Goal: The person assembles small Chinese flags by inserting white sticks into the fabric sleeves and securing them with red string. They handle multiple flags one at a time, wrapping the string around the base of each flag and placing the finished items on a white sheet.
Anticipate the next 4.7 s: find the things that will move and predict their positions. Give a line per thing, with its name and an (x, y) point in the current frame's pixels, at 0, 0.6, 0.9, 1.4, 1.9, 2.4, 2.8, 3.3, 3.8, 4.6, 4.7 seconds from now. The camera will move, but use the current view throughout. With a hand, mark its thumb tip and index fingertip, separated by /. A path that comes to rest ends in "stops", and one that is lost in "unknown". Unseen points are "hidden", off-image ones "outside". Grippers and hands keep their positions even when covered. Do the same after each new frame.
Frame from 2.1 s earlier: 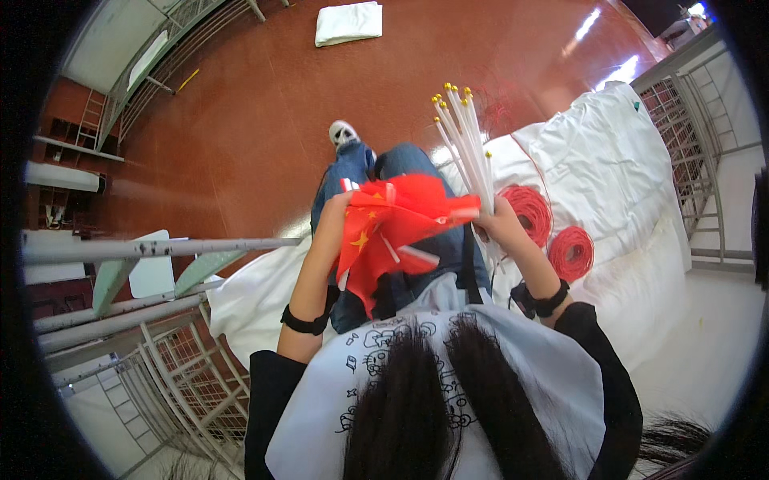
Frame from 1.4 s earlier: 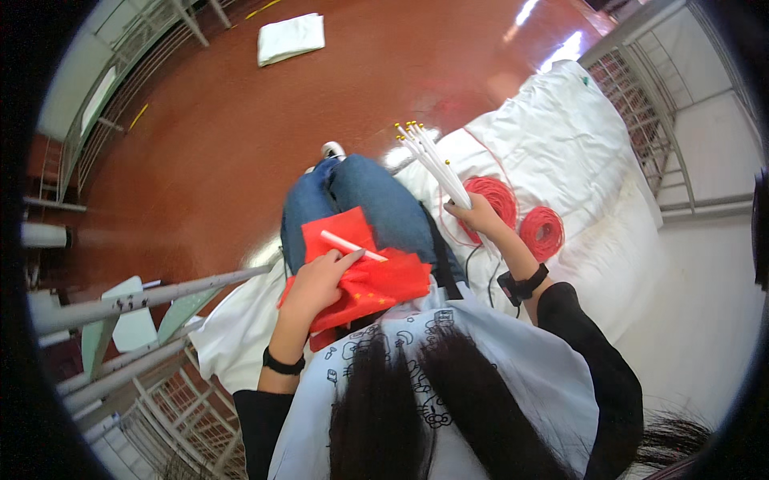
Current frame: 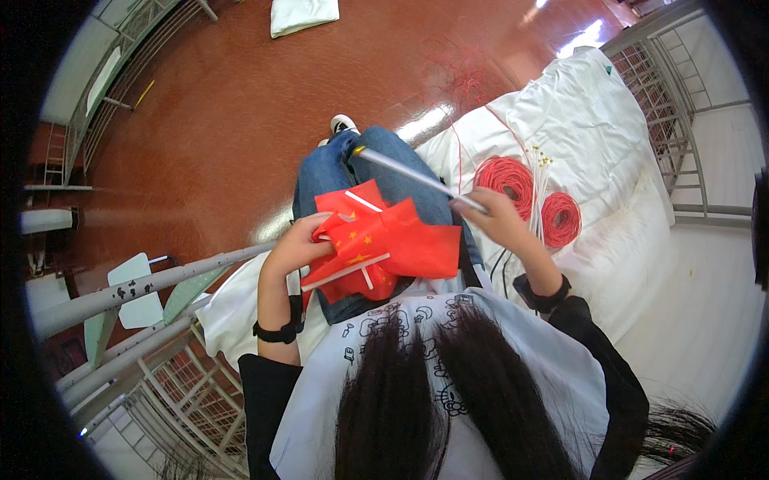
pile of red flags: (379, 244) (386, 236) (394, 237) (381, 236) (374, 238) (376, 229) stops
white stick with gold tip: (421, 179) (413, 240) (513, 107) (383, 175) (439, 88) (443, 131) (501, 123) (494, 159) (493, 158) (500, 159) (501, 160)
small red Chinese flag: hidden hidden (445, 224) (402, 217) (414, 193) (411, 179) (410, 187) (409, 188) (409, 187) stops
left hand: (329, 248)/(345, 221) (357, 227)/(362, 200) (392, 244)/(400, 208) (364, 208)/(363, 212) (376, 218)/(368, 198) (415, 230)/(423, 208) (399, 209)/(395, 200) (409, 217)/(392, 194) (411, 218)/(394, 199) (403, 220)/(407, 210) (406, 218)/(409, 208)
right hand: (466, 211)/(460, 202) (461, 248)/(463, 238) (474, 188)/(460, 203) (423, 192)/(429, 191) (441, 150)/(433, 161) (437, 142)/(434, 155) (483, 137)/(462, 160) (476, 158)/(461, 173) (469, 158)/(456, 173) (445, 196)/(445, 192) (441, 200)/(439, 195)

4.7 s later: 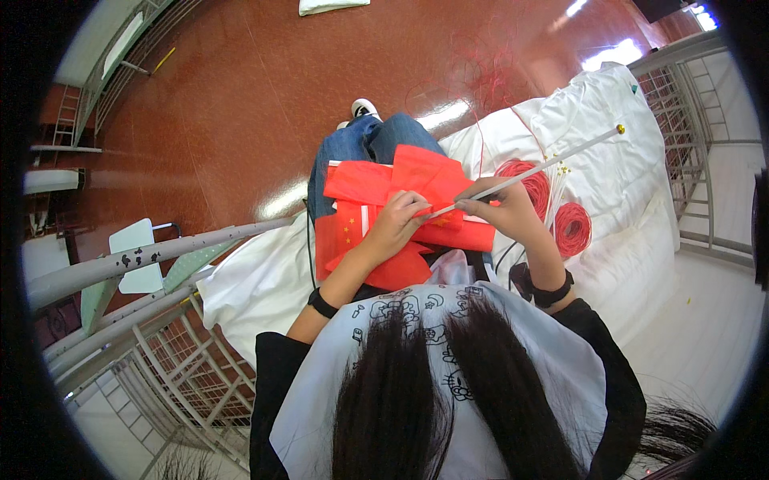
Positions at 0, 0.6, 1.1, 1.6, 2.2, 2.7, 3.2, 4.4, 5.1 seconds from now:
white stick with gold tip: (526, 174) (503, 163) (502, 142) (484, 175) (408, 204) (587, 135) (650, 194) (602, 177) (602, 177)
small red Chinese flag: (430, 182) (431, 174) (430, 172) (421, 179) (442, 173) (594, 164) (622, 203) (600, 201) (600, 201)
small red Chinese flag: hidden hidden hidden hidden hidden hidden (375, 138) (375, 137) (402, 154)
small red Chinese flag: hidden hidden hidden hidden hidden (518, 135) (562, 141) (504, 147) (429, 207)
left hand: (424, 218)/(428, 209) (431, 196)/(436, 185) (421, 207)/(417, 188) (412, 213)/(413, 195) (413, 214)/(406, 198) (417, 230)/(423, 198) (415, 230)/(421, 214) (369, 163)/(370, 155) (398, 173)/(417, 156)
right hand: (463, 206)/(461, 201) (443, 192)/(434, 182) (454, 174)/(448, 162) (585, 129)/(570, 101) (431, 223)/(420, 182) (624, 180)/(616, 173) (649, 221)/(649, 213) (502, 180)/(496, 159) (536, 201)/(549, 207)

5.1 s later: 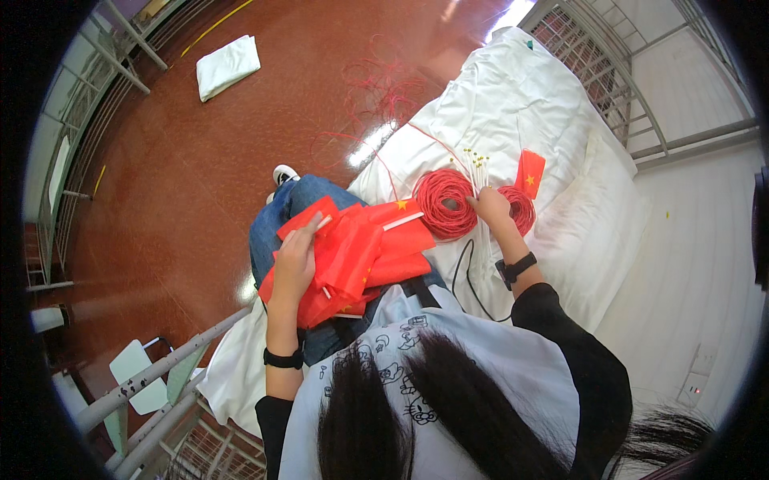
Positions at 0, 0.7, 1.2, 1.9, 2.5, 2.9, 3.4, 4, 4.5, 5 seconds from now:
white stick with gold tip: hidden (406, 220) (374, 220) (376, 222) (345, 248) (336, 248) (326, 256) (505, 128) (526, 157) (517, 161)
small red Chinese flag: (306, 223) (277, 280) (267, 286) (262, 291) (256, 295) (264, 286) (330, 273) (479, 148) (544, 168) (532, 177)
small red Chinese flag: (348, 252) (348, 252) (348, 252) (348, 252) (348, 252) (348, 252) (348, 252) (348, 252) (348, 252) (344, 236)
left hand: (313, 239)/(322, 218) (325, 246)/(327, 237) (326, 249)/(327, 240) (331, 254)/(332, 244) (345, 259)/(344, 247) (335, 257)/(335, 245) (357, 259)/(366, 234) (370, 262)/(373, 229) (352, 275)/(343, 247) (333, 260)/(326, 252)
right hand: (467, 200)/(482, 200) (442, 202)/(430, 195) (429, 200)/(416, 194) (429, 200)/(420, 196) (400, 231)/(392, 226) (466, 162)/(451, 143) (387, 246)/(393, 244) (516, 169)/(508, 173) (531, 182)/(537, 190) (476, 175)/(484, 180)

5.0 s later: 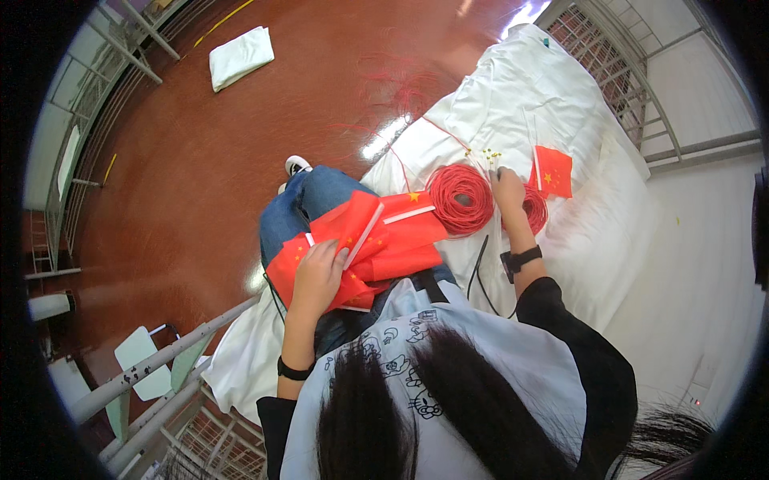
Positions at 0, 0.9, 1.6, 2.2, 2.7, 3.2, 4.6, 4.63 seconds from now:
white stick with gold tip: hidden (420, 219) (446, 189) (430, 186) (430, 185) (433, 189) (379, 237) (376, 238)
small red Chinese flag: (356, 228) (349, 225) (317, 233) (327, 234) (335, 235) (337, 243) (337, 234) (337, 233)
left hand: (343, 252)/(337, 244) (302, 235)/(294, 231) (315, 241)/(308, 228) unknown
right hand: (489, 171)/(498, 177) (385, 228)/(385, 220) (472, 174)/(451, 173) (533, 151)/(500, 157) (529, 148)/(498, 156) (538, 138)/(507, 152) (424, 215)/(406, 212) (422, 213)/(403, 197)

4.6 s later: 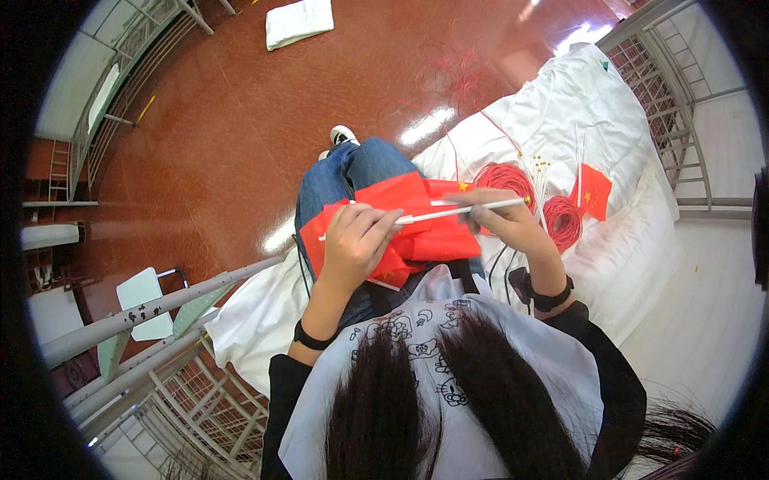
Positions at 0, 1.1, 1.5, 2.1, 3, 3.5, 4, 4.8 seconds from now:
white stick with gold tip: (428, 217) (408, 184) (644, 151) (583, 162) stops
small red Chinese flag: (392, 204) (439, 207) (629, 157) (593, 195) stops
white stick with gold tip: hidden hidden hidden hidden hidden (458, 196) (489, 140) (472, 175)
small red Chinese flag: hidden hidden hidden (454, 206) (454, 206) (443, 207) (449, 187) (464, 180)
left hand: (394, 227)/(396, 211) (419, 237)/(423, 210) (388, 232)/(390, 211) (378, 232)/(378, 223) (360, 260)/(354, 251) (372, 241)/(372, 223) (370, 236)/(372, 220) (383, 237)/(379, 217)
right hand: (482, 200)/(464, 181) (483, 196)/(484, 193) (653, 191)/(651, 181) (560, 200)/(566, 197) (538, 214)/(543, 215) (457, 205)/(454, 191) (475, 167)/(472, 168) (474, 154)/(466, 161)

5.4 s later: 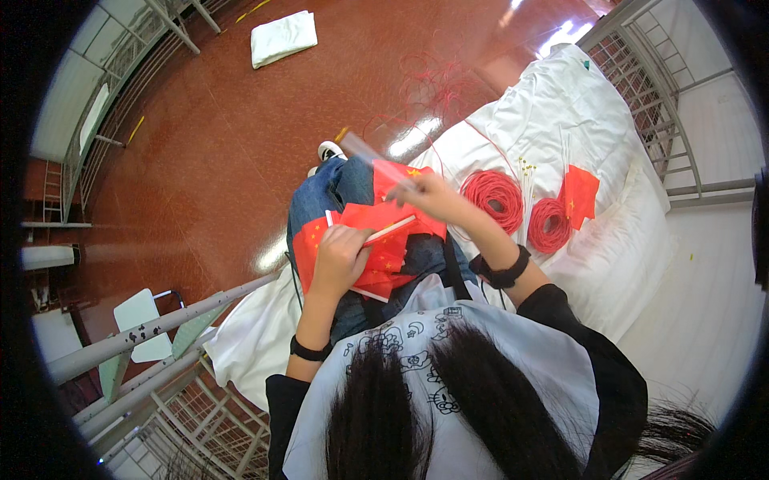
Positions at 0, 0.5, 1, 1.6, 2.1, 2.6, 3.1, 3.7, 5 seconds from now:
white stick with gold tip: (379, 162) (390, 166) (386, 183) (381, 159) (472, 160) (473, 170) (475, 179) (418, 201) (676, 183)
small red Chinese flag: (384, 238) (370, 229) (286, 223) (281, 202) (354, 228) (354, 224) (355, 231) (376, 222) (647, 168)
left hand: (367, 248)/(370, 231) (342, 236)/(339, 238) (234, 250)/(250, 242) (266, 235)/(274, 234) (328, 234)/(320, 227) (329, 235)/(321, 230) (339, 235)/(329, 231) (340, 241)/(338, 234) (360, 259)/(342, 226)
right hand: (398, 202)/(394, 198) (412, 189)/(406, 173) (410, 219)/(405, 206) (411, 202)/(404, 200) (491, 152)/(470, 152) (498, 161)/(477, 160) (505, 168)/(483, 177) (456, 169)/(445, 144) (655, 210)/(653, 205)

